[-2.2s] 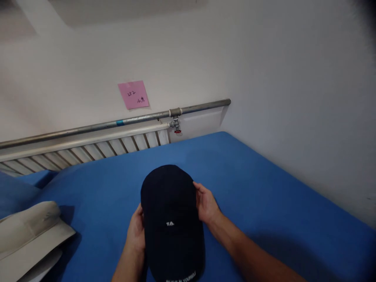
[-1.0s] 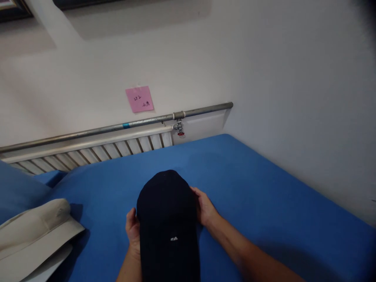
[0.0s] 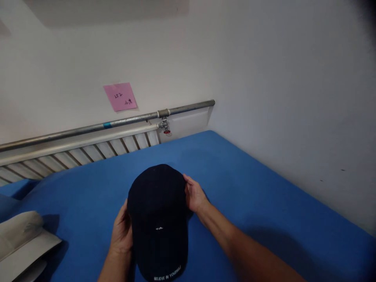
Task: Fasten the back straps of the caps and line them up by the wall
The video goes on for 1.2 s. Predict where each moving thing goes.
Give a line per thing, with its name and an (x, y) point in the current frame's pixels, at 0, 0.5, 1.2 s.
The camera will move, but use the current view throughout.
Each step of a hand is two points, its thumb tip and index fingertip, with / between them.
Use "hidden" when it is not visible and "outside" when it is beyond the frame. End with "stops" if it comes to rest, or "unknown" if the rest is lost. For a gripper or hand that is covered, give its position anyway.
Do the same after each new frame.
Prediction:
left hand: (133, 203)/(135, 196) (134, 207)/(136, 201) (136, 209)/(138, 203)
right hand: (181, 175)/(173, 175) (186, 171)/(173, 178) (190, 168)/(175, 179)

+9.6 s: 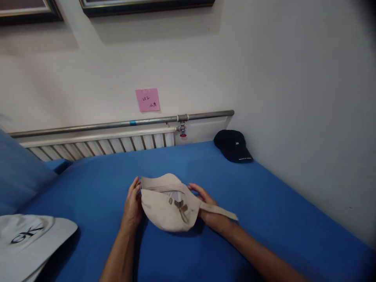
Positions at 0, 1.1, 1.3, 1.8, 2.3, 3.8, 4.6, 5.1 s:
beige baseball cap: (170, 204) (166, 203) (166, 202) (161, 203) (162, 201) (158, 222) stops
left hand: (141, 184)/(139, 176) (146, 209)/(156, 208) (148, 214)/(150, 213) (155, 207)/(154, 208) (151, 213)/(156, 210) (145, 210)/(146, 208) (148, 211)/(149, 211) (150, 211)/(150, 211)
right hand: (188, 204)/(187, 185) (195, 206)/(189, 214) (194, 206)/(187, 211) (177, 252)/(171, 258) (161, 210)/(161, 208) (159, 211)/(160, 219) (157, 215)/(159, 222) (156, 215)/(158, 222)

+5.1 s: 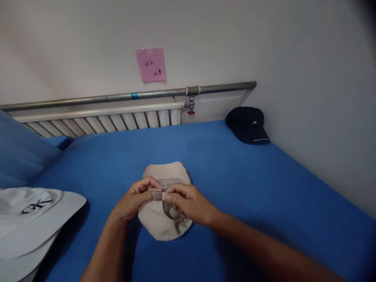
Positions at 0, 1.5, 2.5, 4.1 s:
left hand: (159, 191)/(158, 190) (161, 194)/(159, 191) (157, 200)/(156, 193) (159, 202)/(157, 194)
right hand: (166, 195)/(168, 203) (170, 199)/(172, 205) (218, 218)/(213, 204) (281, 272)/(271, 260)

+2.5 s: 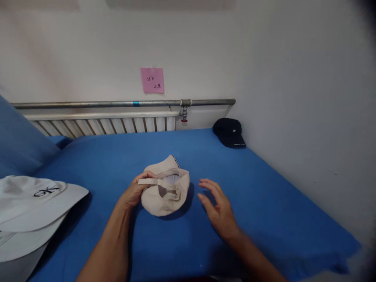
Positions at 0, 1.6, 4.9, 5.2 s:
left hand: (157, 183)/(155, 179) (158, 186)/(156, 181) (156, 185)/(153, 180) (167, 177)/(165, 174)
right hand: (202, 194)/(199, 185) (245, 232)/(240, 227) outside (198, 229)/(189, 234)

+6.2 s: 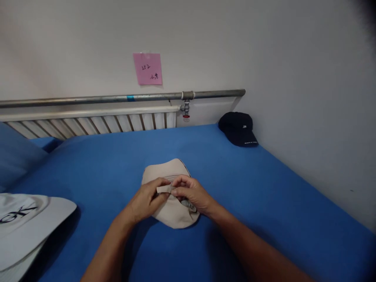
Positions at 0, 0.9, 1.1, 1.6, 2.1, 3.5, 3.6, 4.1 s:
left hand: (167, 193)/(172, 184) (158, 193)/(161, 195) (157, 188)/(161, 191) (159, 191)/(158, 198) (161, 194)/(160, 201) (161, 201)/(160, 203) stops
right hand: (171, 192)/(174, 188) (172, 192)/(173, 187) (171, 193)/(172, 188) (166, 193)/(169, 187) (164, 193)/(165, 189) (165, 190)/(165, 194) (167, 191)/(165, 184) (162, 200)/(157, 197)

